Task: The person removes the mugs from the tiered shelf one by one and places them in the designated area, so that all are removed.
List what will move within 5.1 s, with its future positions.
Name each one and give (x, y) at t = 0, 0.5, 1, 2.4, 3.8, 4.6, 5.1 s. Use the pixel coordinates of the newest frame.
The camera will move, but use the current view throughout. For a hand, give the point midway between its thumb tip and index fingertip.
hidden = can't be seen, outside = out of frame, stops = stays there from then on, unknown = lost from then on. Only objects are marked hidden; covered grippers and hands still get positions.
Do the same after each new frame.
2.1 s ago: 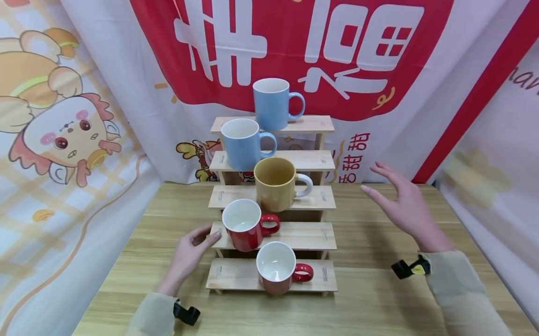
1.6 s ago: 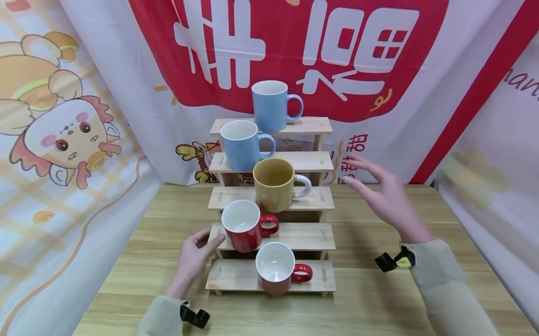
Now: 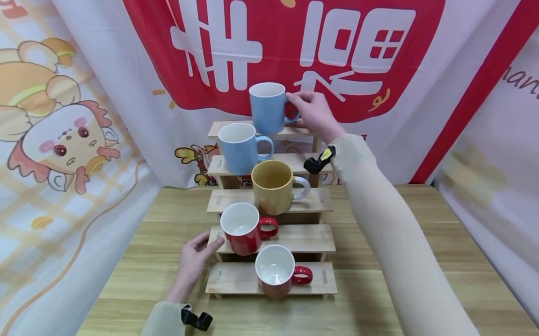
light blue mug: (268, 108) (269, 107) (284, 106) (378, 140) (350, 192) (344, 192) (344, 194)
right hand: (282, 97) (283, 99) (300, 99) (398, 138) (361, 193) (350, 196) (349, 199)

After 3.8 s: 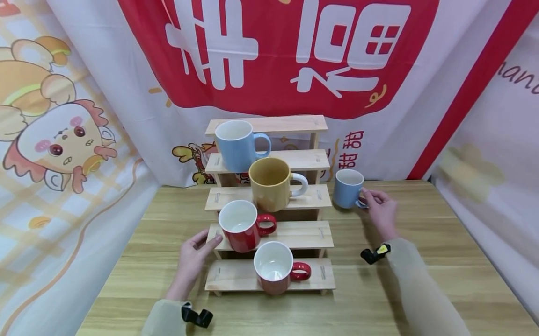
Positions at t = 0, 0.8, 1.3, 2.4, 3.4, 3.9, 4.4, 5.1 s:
right hand: (358, 190) (348, 192) (346, 196) (343, 142) (262, 135) (251, 135) stops

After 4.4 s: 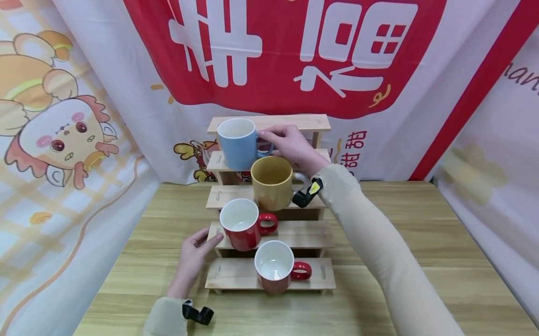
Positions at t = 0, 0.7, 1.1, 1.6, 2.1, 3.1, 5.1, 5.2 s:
light blue mug: (238, 144) (239, 143) (243, 141) (259, 122) (295, 121) (354, 137) (382, 179) (379, 182)
right hand: (253, 135) (255, 135) (260, 133) (278, 115) (314, 114) (373, 135) (393, 182) (391, 183)

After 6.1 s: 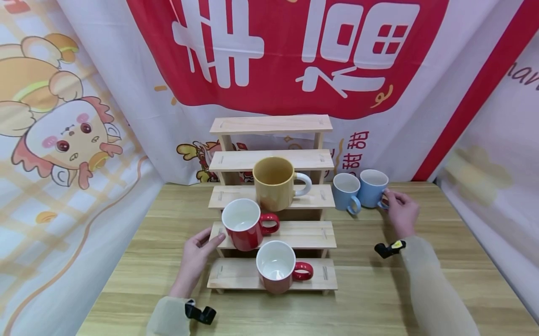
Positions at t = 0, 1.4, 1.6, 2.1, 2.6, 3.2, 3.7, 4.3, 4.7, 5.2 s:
yellow mug with white handle: (274, 183) (274, 183) (274, 183) (274, 183) (274, 183) (274, 183) (278, 182) (286, 182) (305, 182) (350, 178)
right hand: (381, 190) (382, 168) (367, 164) (326, 170) (297, 173) (293, 175) (297, 177) (306, 178) (327, 178) (371, 176)

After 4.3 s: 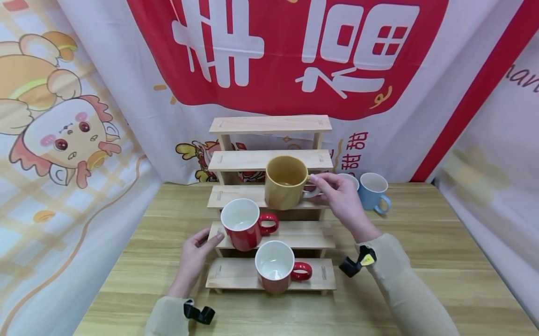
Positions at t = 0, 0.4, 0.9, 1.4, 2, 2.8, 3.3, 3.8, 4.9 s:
yellow mug with white handle: (286, 182) (304, 182) (348, 178) (397, 176) (424, 188) (413, 190) (405, 189) stops
right hand: (305, 178) (326, 178) (370, 176) (418, 181) (443, 193) (427, 195) (417, 192) (414, 195) (429, 191)

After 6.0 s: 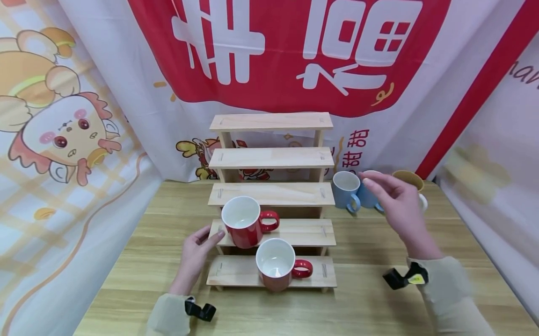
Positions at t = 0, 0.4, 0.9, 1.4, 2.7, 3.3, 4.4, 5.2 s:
red mug with white interior: (243, 222) (243, 222) (243, 222) (242, 222) (243, 222) (252, 211) (349, 182) (375, 194)
right hand: (359, 176) (320, 190) (276, 210) (259, 213) (262, 215) (275, 206) (373, 183) (395, 200)

